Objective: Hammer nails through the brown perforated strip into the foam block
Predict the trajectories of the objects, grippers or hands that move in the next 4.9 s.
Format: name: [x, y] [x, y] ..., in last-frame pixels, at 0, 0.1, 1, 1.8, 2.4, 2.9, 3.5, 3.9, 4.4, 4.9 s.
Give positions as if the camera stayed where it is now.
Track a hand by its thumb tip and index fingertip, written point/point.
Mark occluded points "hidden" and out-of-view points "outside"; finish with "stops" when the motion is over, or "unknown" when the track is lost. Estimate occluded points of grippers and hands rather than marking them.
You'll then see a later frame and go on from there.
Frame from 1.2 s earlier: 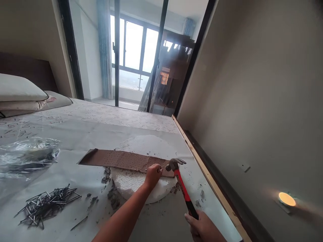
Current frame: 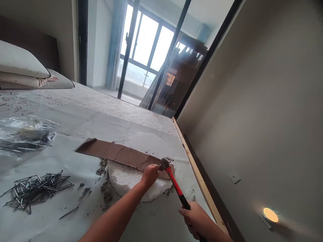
red and black claw hammer: [177, 188] [181, 184] [177, 189] [175, 203] [180, 211] [192, 205] [190, 201] [186, 200] [185, 200] [184, 188]
metal nail: [69, 213] [69, 213] [69, 213] [69, 213] [117, 189] [149, 172] [163, 165] [164, 168] [163, 166] [161, 170]
left hand: [156, 172]/[156, 174] [156, 171]/[157, 174] [155, 172]/[157, 174] [145, 174]/[149, 172] [69, 216]/[76, 215] [149, 174]/[147, 171] [163, 166]/[162, 165] [164, 168]/[163, 168] [161, 167]/[160, 168] [161, 169]/[160, 170]
right hand: [178, 206]/[185, 208] [179, 204]/[186, 207] [177, 209]/[184, 210] [171, 229]/[172, 240] [174, 241]/outside [186, 227]/[187, 237] [189, 222]/[186, 232] [184, 220]/[181, 228] [181, 219]/[179, 229] [181, 205]/[189, 211]

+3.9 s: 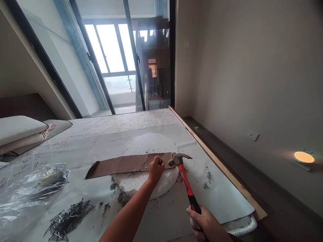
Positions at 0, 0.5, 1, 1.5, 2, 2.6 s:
red and black claw hammer: [187, 186] [187, 187] [179, 177] [178, 173] [178, 176] [178, 179]
left hand: [163, 163]/[162, 164] [160, 163]/[159, 165] [161, 166]/[160, 167] [161, 167]/[160, 166] [161, 168]/[160, 167] [154, 164]/[152, 155]
right hand: [186, 207]/[190, 213] [183, 206]/[190, 214] [178, 194]/[190, 197] [180, 194]/[189, 194] [181, 196]/[188, 196] [185, 198]/[189, 196]

